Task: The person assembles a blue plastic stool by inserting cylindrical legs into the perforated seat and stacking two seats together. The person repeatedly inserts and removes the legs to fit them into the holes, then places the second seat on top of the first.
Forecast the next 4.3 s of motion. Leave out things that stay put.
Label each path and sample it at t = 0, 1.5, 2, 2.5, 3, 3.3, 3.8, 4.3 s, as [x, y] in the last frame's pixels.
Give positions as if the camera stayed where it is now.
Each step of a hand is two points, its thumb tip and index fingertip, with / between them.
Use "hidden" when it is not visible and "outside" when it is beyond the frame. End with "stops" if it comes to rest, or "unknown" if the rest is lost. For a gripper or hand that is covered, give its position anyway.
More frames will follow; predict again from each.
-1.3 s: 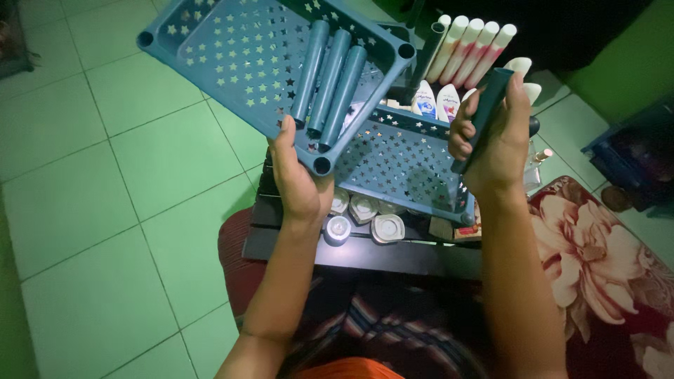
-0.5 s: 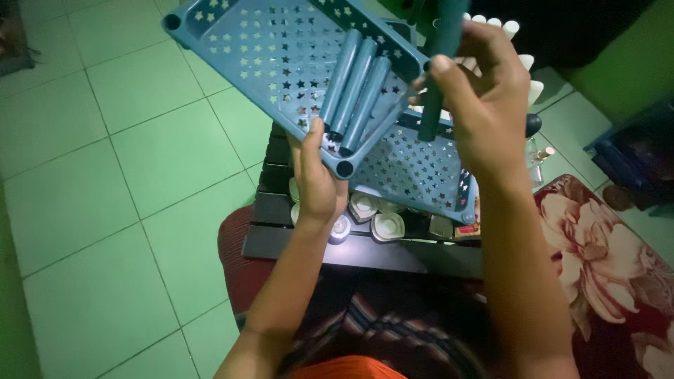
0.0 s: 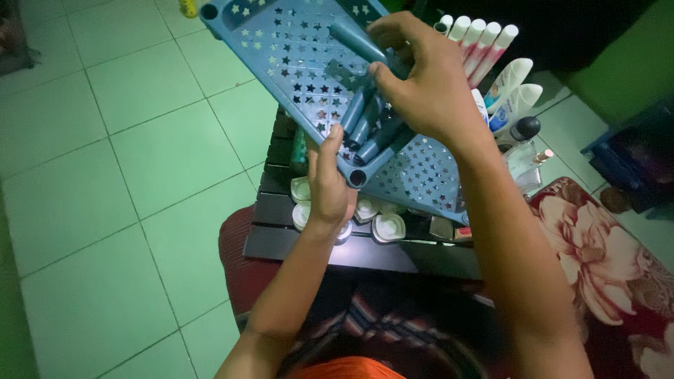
blue star-perforated plastic tray: [316, 68] [362, 83] [352, 77] [328, 73] [300, 68] [301, 70] [310, 73] [341, 64]
blue plastic tube leg: [371, 53] [414, 148] [397, 125] [520, 81] [406, 152] [397, 148] [400, 159] hidden
blue plastic tube leg: [379, 140] [365, 157] [366, 142] [502, 68] [392, 145] [386, 142] [397, 141] hidden
blue plastic tube leg: [366, 118] [368, 143] [365, 129] [500, 43] [395, 136] [388, 134] [407, 132] hidden
blue plastic tube leg: [354, 107] [368, 127] [370, 115] [482, 63] [398, 130] [390, 129] [411, 123] hidden
left hand: [334, 130]/[339, 104] [339, 131]/[349, 113] [338, 131]/[345, 109] [309, 126]/[316, 102] [287, 125]/[282, 94] [289, 125]/[285, 94] [291, 122]/[299, 94] [351, 125]/[358, 110]
right hand: [374, 70]/[374, 30] [388, 163]/[386, 142] [378, 154]/[384, 117] [483, 65]/[480, 54] [398, 164]/[413, 145] [395, 162]/[395, 128] [406, 143]/[411, 113] [408, 141]/[382, 140]

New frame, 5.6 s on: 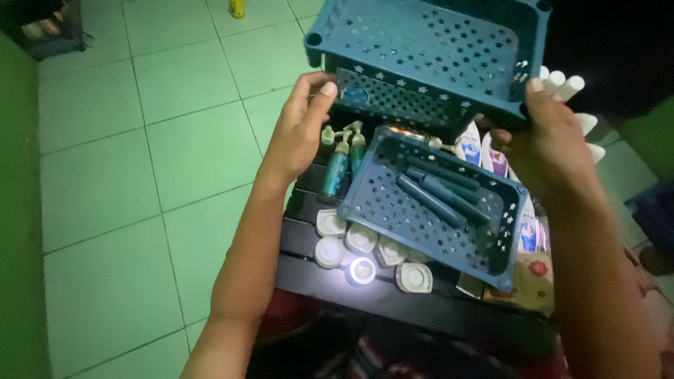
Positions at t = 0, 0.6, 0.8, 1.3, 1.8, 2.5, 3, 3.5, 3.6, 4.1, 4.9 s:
blue star-perforated plastic tray: [430, 53] [390, 89] [358, 90] [332, 93] [357, 100] [390, 111] [387, 113] [387, 117] [391, 119] [396, 124] [389, 101]
blue plastic tube leg: [430, 201] [430, 201] [430, 201] [430, 198] [450, 194] [430, 228] [417, 232] [412, 229] [409, 230] [407, 232] [415, 236]
left hand: [331, 86]/[336, 80] [411, 158]/[395, 126] [363, 160]/[341, 122] [346, 160]/[338, 131] [343, 150]/[344, 118] [357, 158]/[349, 118] [375, 172]/[362, 123] [380, 177]/[362, 126] [380, 180]/[360, 127] [381, 188]/[361, 132] [393, 193]/[375, 132]
right hand: [541, 82]/[504, 95] [448, 195]/[437, 156] [456, 202]/[450, 187] [438, 225]/[449, 211] [461, 202]/[451, 217] [437, 265]/[444, 240] [418, 273]/[426, 245] [416, 272]/[418, 240] [416, 274]/[416, 240] [404, 268]/[410, 238] [417, 272]/[419, 235]

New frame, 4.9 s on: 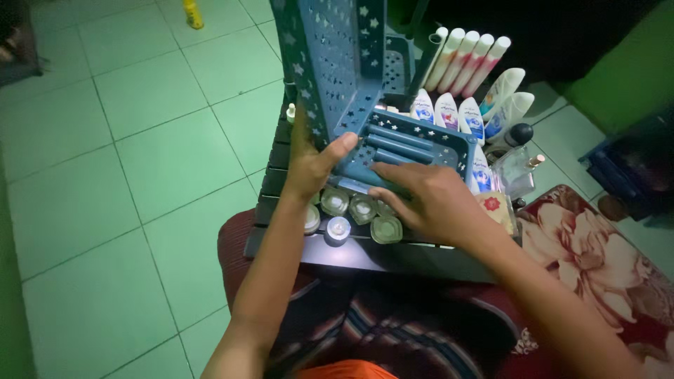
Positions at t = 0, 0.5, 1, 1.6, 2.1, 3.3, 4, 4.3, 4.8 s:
blue star-perforated plastic tray: [335, 58] [267, 48] [238, 51] [287, 62] [323, 70] [396, 79] [364, 66] [373, 72] [374, 68]
blue plastic tube leg: [377, 179] [325, 153] [298, 164] [334, 169] [363, 173] [347, 120] [306, 101] [312, 97] [305, 93]
blue plastic tube leg: [400, 160] hidden hidden hidden hidden hidden [410, 163] [404, 160] [510, 119]
left hand: [349, 137]/[328, 89] [295, 112]/[266, 74] [264, 119]/[232, 71] [304, 121]/[272, 73] [340, 124]/[307, 79] [339, 116]/[335, 80] [312, 109]/[308, 75] [308, 111]/[314, 78] [300, 106]/[329, 87]
right hand: [376, 195]/[374, 166] [326, 167]/[344, 150] [304, 181]/[311, 155] [324, 186]/[358, 174] [346, 187]/[374, 172] [464, 143]/[436, 143] [428, 169]/[434, 155] [416, 175]/[424, 163] [515, 131]/[494, 152]

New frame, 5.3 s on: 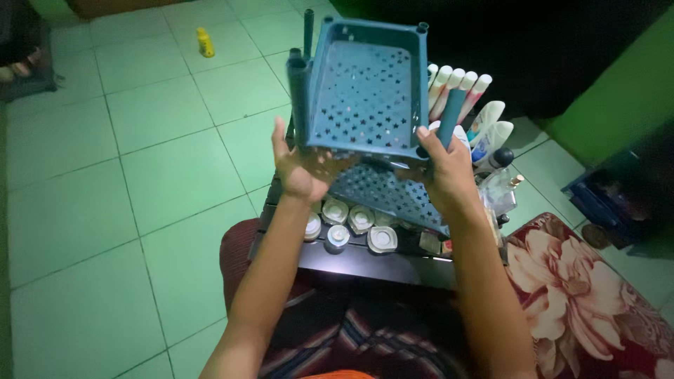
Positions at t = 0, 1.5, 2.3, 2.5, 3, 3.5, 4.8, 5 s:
blue star-perforated plastic tray: [366, 93] [335, 89] [334, 91] [336, 92] [335, 96] [332, 87] [373, 64] [378, 65]
blue plastic tube leg: [300, 103] [263, 53] [304, 48] [305, 50] [325, 60] [321, 41] [487, 28] [468, 38]
blue plastic tube leg: [450, 121] [420, 148] [385, 168] [381, 177] [385, 178] [391, 166] [406, 140] [405, 129]
left hand: [275, 128]/[328, 119] [336, 147]/[343, 137] [331, 142]/[304, 115] [329, 146]/[303, 122] [334, 149]/[306, 124] [337, 143]/[309, 114] [375, 145]/[358, 87] [379, 120]/[372, 67]
right hand: [425, 129]/[413, 132] [418, 140]/[411, 148] [366, 174]/[373, 162] [364, 184]/[371, 170] [367, 185]/[374, 174] [392, 167]/[391, 147] [399, 156]/[408, 139] [401, 147]/[407, 137]

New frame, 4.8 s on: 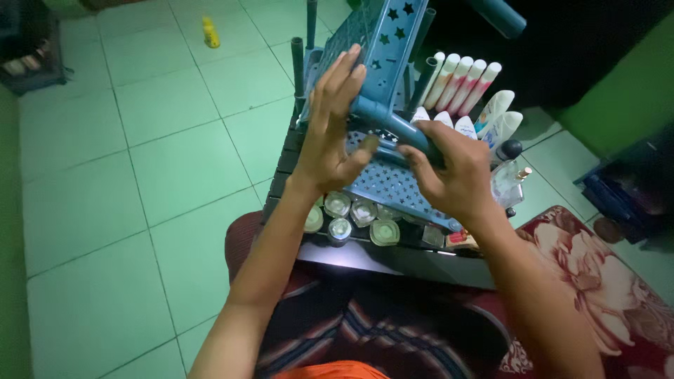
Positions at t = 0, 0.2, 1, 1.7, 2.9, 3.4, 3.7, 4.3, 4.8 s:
blue star-perforated plastic tray: [374, 53] [380, 54] [339, 118] [332, 127] [330, 136] [323, 102] [355, 131] [369, 141] [375, 127]
blue plastic tube leg: [493, 13] [473, 24] [466, 82] [447, 75] [450, 84] [429, 67] [418, 59] [405, 49] [422, 41]
blue plastic tube leg: [409, 133] [408, 120] [432, 112] [422, 101] [427, 109] [370, 80] [341, 65] [302, 45] [321, 35]
left hand: [376, 138]/[358, 77] [382, 112]/[373, 56] [383, 104]/[425, 51] [382, 103]/[410, 50] [380, 106]/[407, 54] [261, 1]/outside [298, 58]/[278, 28] [311, 67]/[318, 74] [338, 126]/[355, 128]
right hand: [401, 149]/[410, 131] [403, 139]/[410, 129] [424, 126]/[434, 142] [429, 116]/[426, 131] [414, 118]/[431, 136] [468, 130]/[460, 127] [434, 149]/[416, 147] [443, 165]/[425, 168] [447, 153]/[425, 158]

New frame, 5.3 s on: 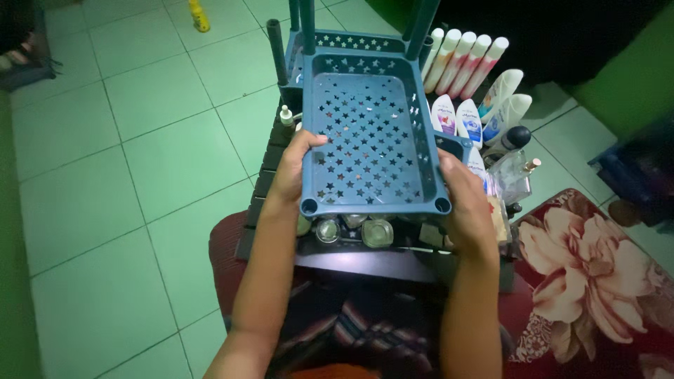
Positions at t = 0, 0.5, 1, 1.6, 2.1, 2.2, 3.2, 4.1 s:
blue star-perforated plastic tray: [369, 137] [376, 142] [375, 159] [378, 166] [378, 151] [381, 146] [260, 94] [284, 82]
blue plastic tube leg: [423, 25] [441, 27] [425, 35] [426, 42] [435, 28] [439, 27] hidden hidden
blue plastic tube leg: [307, 25] [319, 22] [302, 30] [309, 38] [313, 21] [314, 21] [110, 38] [134, 25]
blue plastic tube leg: hidden hidden hidden hidden hidden hidden [383, 142] [432, 158]
left hand: [318, 137]/[335, 127] [327, 144]/[341, 132] [315, 79]/[289, 61] [316, 78]/[303, 41] [306, 92]/[298, 79] [312, 116]/[322, 105] [231, 122]/[256, 98] [281, 128]/[294, 106]
right hand: [449, 161]/[425, 151] [440, 177]/[424, 156] [445, 183]/[424, 160] [446, 190]/[425, 165] [449, 181]/[428, 158] [451, 179]/[426, 158] [398, 164]/[399, 142] [442, 152]/[419, 158]

